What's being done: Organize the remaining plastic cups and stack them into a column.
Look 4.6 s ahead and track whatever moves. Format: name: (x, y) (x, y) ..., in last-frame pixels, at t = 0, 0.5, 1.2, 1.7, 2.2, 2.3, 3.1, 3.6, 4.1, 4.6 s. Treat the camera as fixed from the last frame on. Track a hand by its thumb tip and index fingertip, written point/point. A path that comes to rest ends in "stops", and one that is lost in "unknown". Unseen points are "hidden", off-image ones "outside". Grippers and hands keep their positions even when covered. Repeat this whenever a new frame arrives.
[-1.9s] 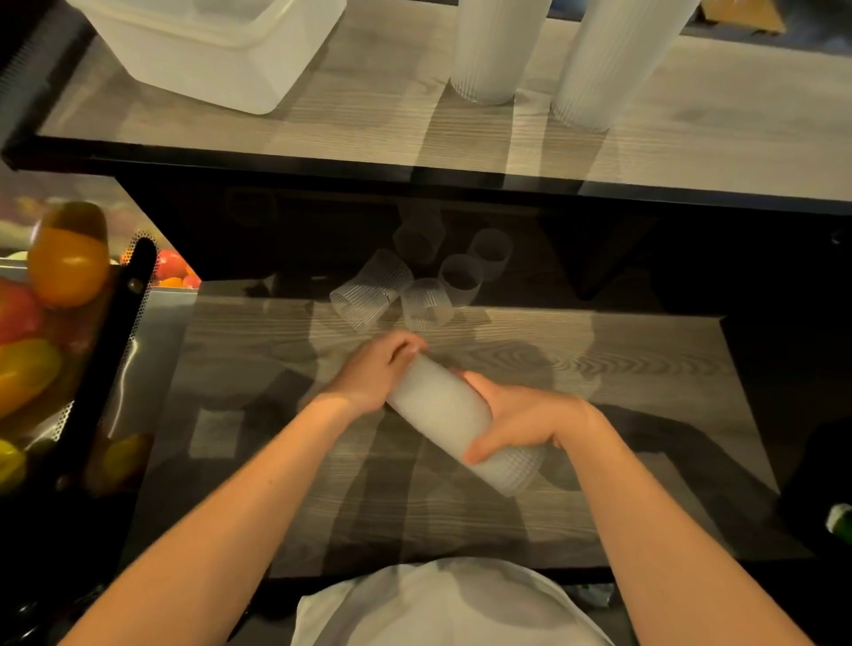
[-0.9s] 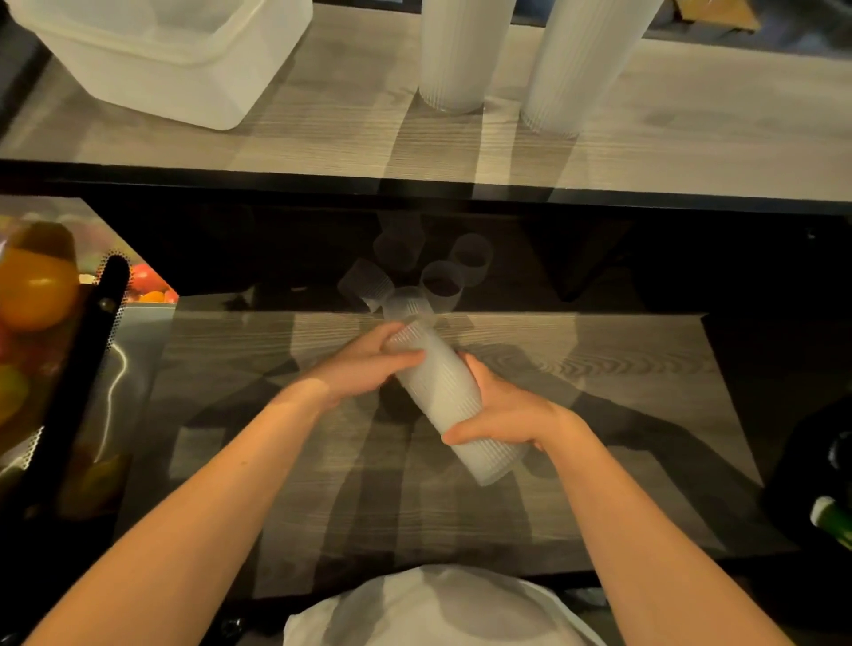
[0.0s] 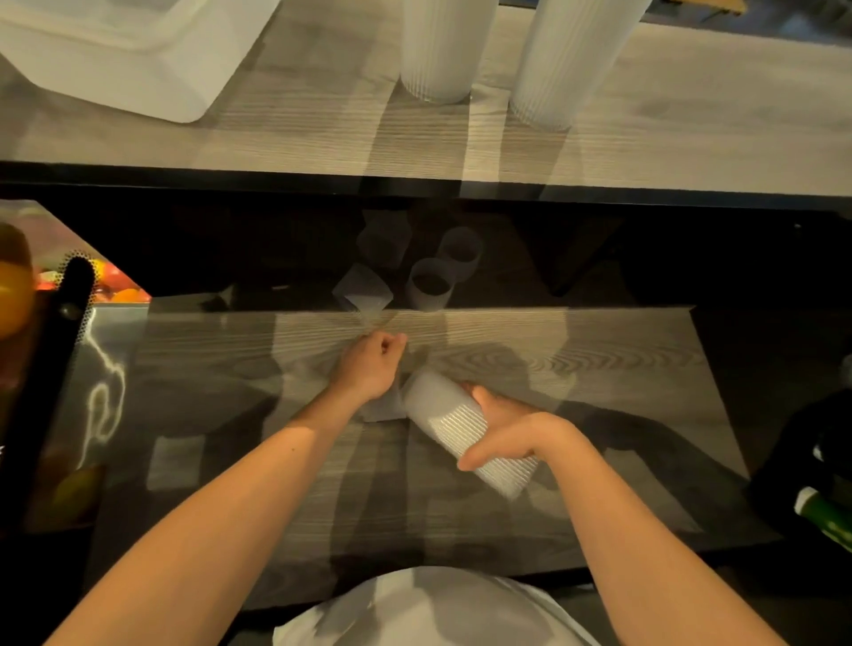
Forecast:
stack of ribbed plastic cups: (469, 433) (443, 417) (468, 417) (468, 394) (475, 376) (486, 388) (539, 426) (547, 388) (554, 402) (556, 436)
small clear plastic cup: (362, 289) (357, 306) (400, 355) (425, 322) hidden hidden hidden hidden hidden hidden
small clear plastic cup: (430, 284) (430, 284) (430, 284) (430, 284) (430, 284) (430, 284) (430, 284) (466, 330) (519, 312) hidden
small clear plastic cup: (382, 241) (382, 241) (382, 241) (382, 241) (412, 249) (418, 251) (491, 356) hidden hidden hidden
left hand: (402, 334)/(397, 342) (402, 317)/(399, 278) (409, 347)/(402, 298) (448, 308)/(447, 306) (418, 251)/(407, 241) (431, 270)/(424, 234) (508, 355)/(511, 328) (521, 290)/(490, 286) (535, 300)/(548, 298) (536, 322)/(553, 321)
right hand: (458, 463)/(464, 384) (436, 453)/(451, 367) (475, 461)/(473, 367) (459, 435)/(476, 352) (460, 398)/(497, 335) (468, 412)/(500, 348) (543, 469)/(545, 374) (543, 432)/(561, 360) (532, 435)/(565, 350) (543, 465)/(564, 371)

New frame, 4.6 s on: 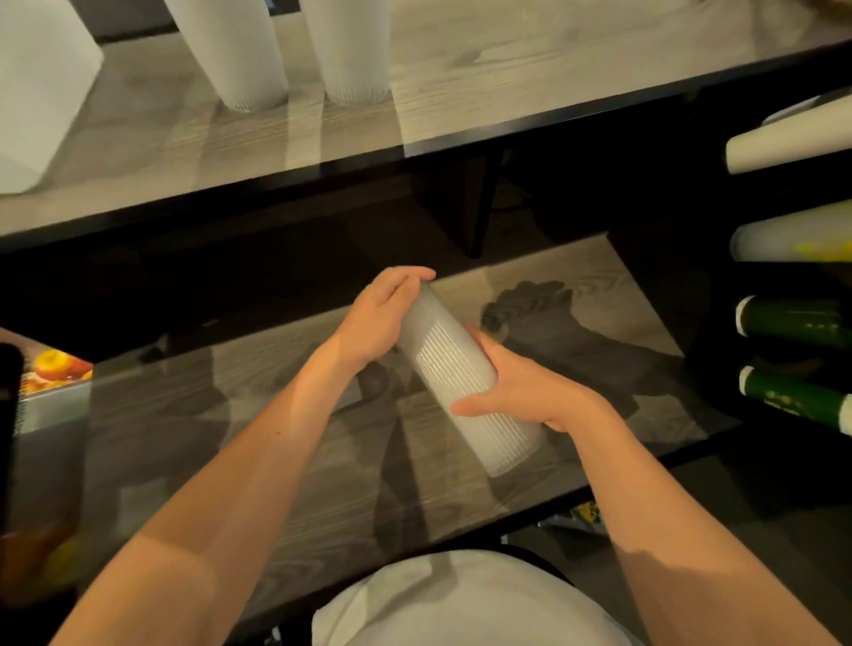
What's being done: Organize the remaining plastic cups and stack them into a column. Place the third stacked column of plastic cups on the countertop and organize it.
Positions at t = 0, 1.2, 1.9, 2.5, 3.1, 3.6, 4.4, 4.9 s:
stack of ribbed plastic cups: (463, 380) (457, 406) (462, 397) (402, 328) (284, 128) outside outside outside
tall stack of ribbed plastic cups: (233, 51) (233, 51) (233, 51) (233, 51) (233, 51) (233, 51) outside outside
left hand: (415, 280)/(436, 276) (406, 324)/(406, 304) (334, 310)/(317, 321) (326, 230)/(281, 194) (293, 191)/outside outside outside outside
right hand: (454, 408)/(458, 319) (446, 434)/(444, 348) (452, 425)/(453, 339) (387, 356)/(385, 267) (291, 28)/(265, 64) outside (185, 11)/outside outside

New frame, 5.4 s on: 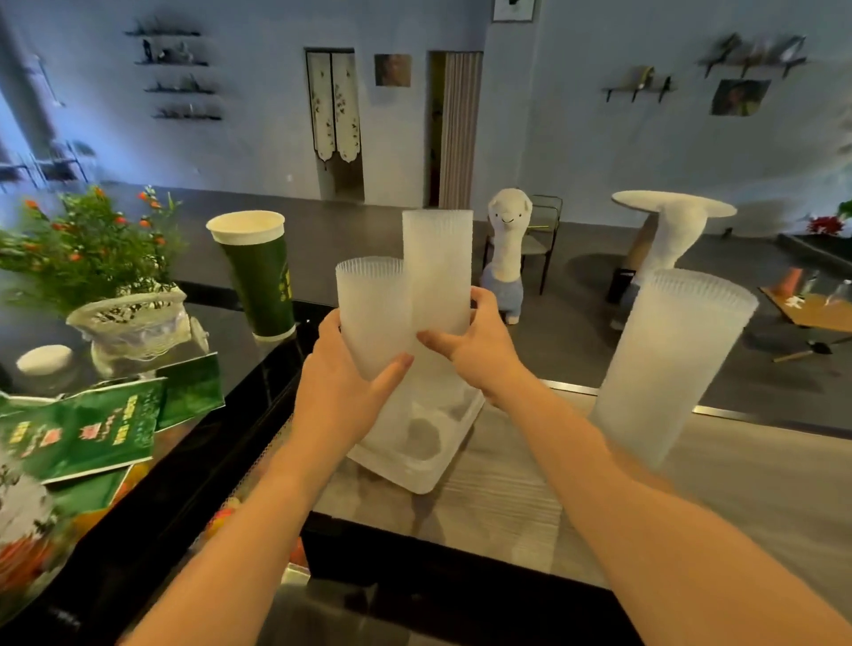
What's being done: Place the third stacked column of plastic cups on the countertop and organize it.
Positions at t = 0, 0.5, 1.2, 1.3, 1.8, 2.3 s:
stack of ribbed plastic cups: (666, 370) (666, 370) (666, 370) (666, 370) (648, 339) (478, 289)
left hand: (412, 354)/(349, 305) (401, 369)/(328, 315) (492, 392)/(484, 362) (567, 408)/(544, 360) (690, 374)/(613, 294) (512, 317)/(444, 245)
right hand: (419, 333)/(458, 293) (406, 338)/(452, 305) (515, 351)/(555, 316) (601, 356)/(632, 323) (675, 391)/(697, 324) (515, 352)/(510, 276)

